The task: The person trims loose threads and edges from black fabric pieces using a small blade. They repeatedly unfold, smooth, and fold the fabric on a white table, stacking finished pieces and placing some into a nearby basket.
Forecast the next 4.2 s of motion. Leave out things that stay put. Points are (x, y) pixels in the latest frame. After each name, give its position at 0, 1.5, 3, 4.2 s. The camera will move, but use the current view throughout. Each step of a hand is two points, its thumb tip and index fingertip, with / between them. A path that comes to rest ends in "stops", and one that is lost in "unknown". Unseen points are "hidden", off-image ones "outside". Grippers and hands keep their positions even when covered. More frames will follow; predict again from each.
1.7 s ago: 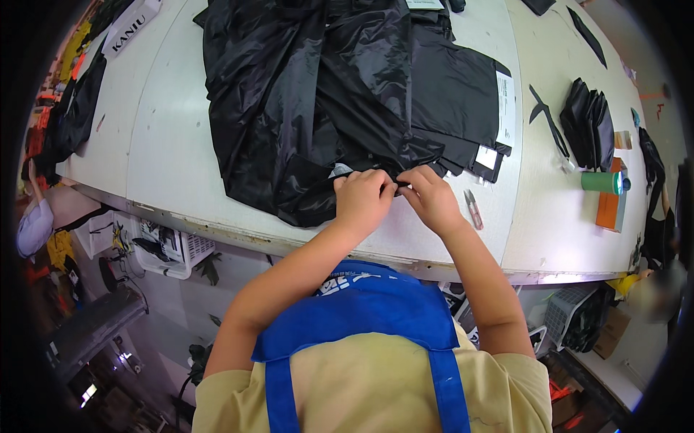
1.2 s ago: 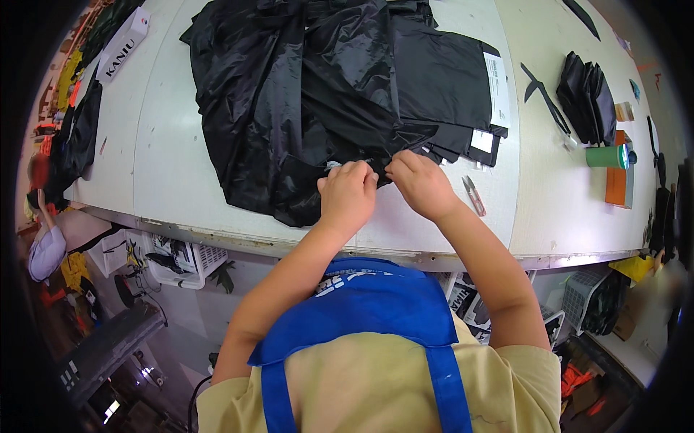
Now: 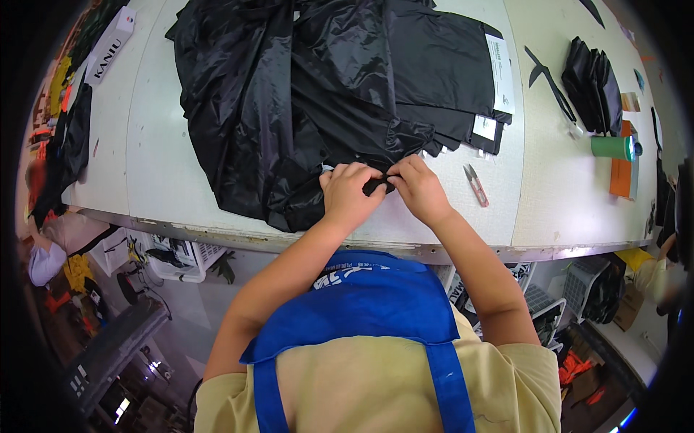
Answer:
black jacket: (291, 110) (289, 108) (332, 86) (345, 85)
left hand: (379, 183)/(378, 178) (360, 184)/(354, 179) (433, 147)/(424, 137) (410, 173)/(431, 126)
right hand: (393, 180)/(393, 174) (380, 178)/(379, 171) (411, 174)/(414, 174) (425, 167)/(428, 168)

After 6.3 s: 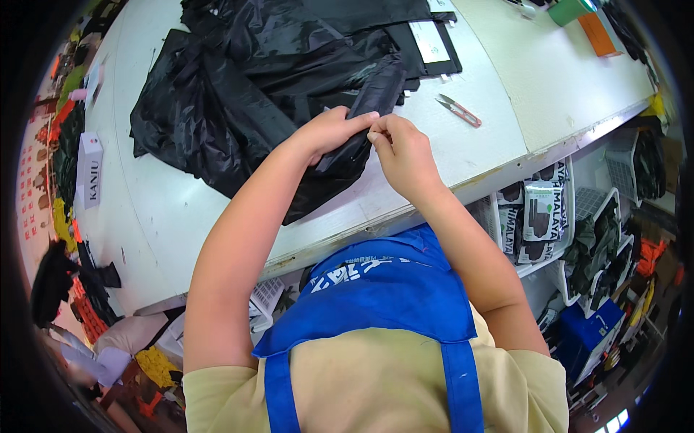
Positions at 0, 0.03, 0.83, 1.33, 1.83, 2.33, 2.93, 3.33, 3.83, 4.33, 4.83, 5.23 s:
black jacket: (266, 97) (264, 97) (263, 95) (258, 112) (255, 110) (255, 106) (262, 118) (262, 125) (258, 178) (217, 208) (258, 194) (202, 256)
red-handled thread snips: (460, 110) (460, 110) (460, 110) (450, 101) (366, 143) (392, 130) (461, 88) stops
left hand: (374, 122)/(351, 129) (375, 121)/(354, 127) (364, 120)/(357, 90) (324, 140)/(332, 132) (323, 144)/(331, 133) (324, 150)/(331, 136) (281, 124)/(266, 106) (223, 132)/(194, 107) (251, 274)/(254, 258) (189, 260)/(174, 247) (256, 203)/(246, 189) (186, 240)/(170, 222)
right hand: (376, 135)/(380, 133) (375, 135)/(379, 133) (377, 127)/(381, 119) (452, 119)/(449, 104) (377, 156)/(368, 125) (395, 139)/(393, 111) (311, 145)/(320, 106) (311, 239)/(297, 233) (305, 133)/(298, 117) (211, 117)/(202, 114) (279, 176)/(283, 152) (175, 229)/(158, 210)

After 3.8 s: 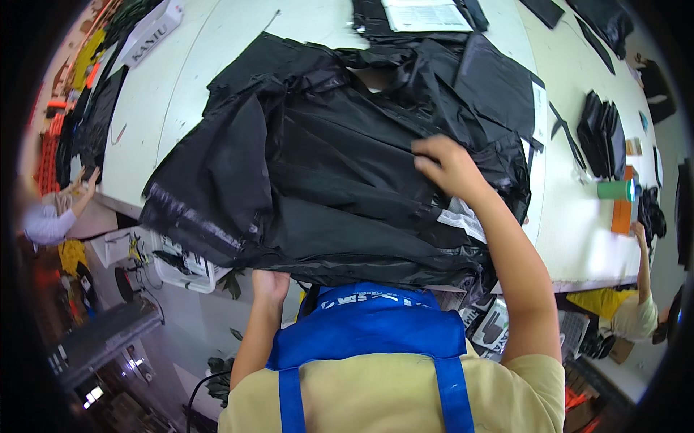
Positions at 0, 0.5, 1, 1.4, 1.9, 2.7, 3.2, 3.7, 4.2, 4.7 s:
black jacket: (342, 173) (322, 173) (332, 182) (295, 202) (286, 201) (331, 187) (294, 216) (283, 226) (328, 206) (365, 190)
left hand: (262, 245)/(270, 232) (237, 198)/(221, 172) (315, 189)/(315, 171) (262, 182)/(252, 150) (273, 198)/(249, 164) (104, 274)/(118, 253) (107, 403)/(126, 401) (163, 277)/(156, 270) (67, 285)/(79, 292) (150, 221)/(145, 226)
right hand: (416, 173)/(415, 156) (394, 110)/(383, 98) (363, 186)/(378, 169) (301, 173)/(285, 137) (350, 192)/(317, 156) (453, 205)/(450, 174) (214, 189)/(206, 179) (286, 227)/(284, 207) (367, 225)/(352, 210) (462, 241)/(453, 233)

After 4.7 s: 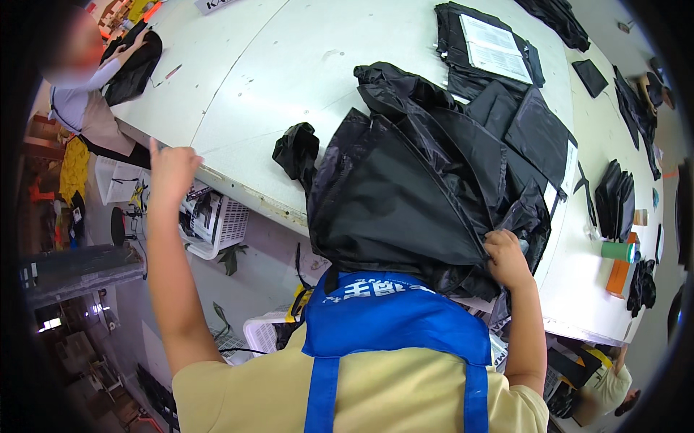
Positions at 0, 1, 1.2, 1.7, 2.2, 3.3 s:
black jacket: (412, 195) (368, 179) (377, 174) (432, 181) (441, 197) (408, 190)
left hand: (195, 156)/(187, 161) (169, 124)/(178, 112) (224, 114)/(215, 80) (356, 181)/(349, 176) (482, 160)/(516, 119) (242, 128)/(249, 125)
right hand: (493, 257)/(487, 248) (337, 109)/(341, 114) (353, 91)/(360, 93) (500, 97)/(491, 103) (601, 151)/(584, 157) (485, 368)/(487, 361)

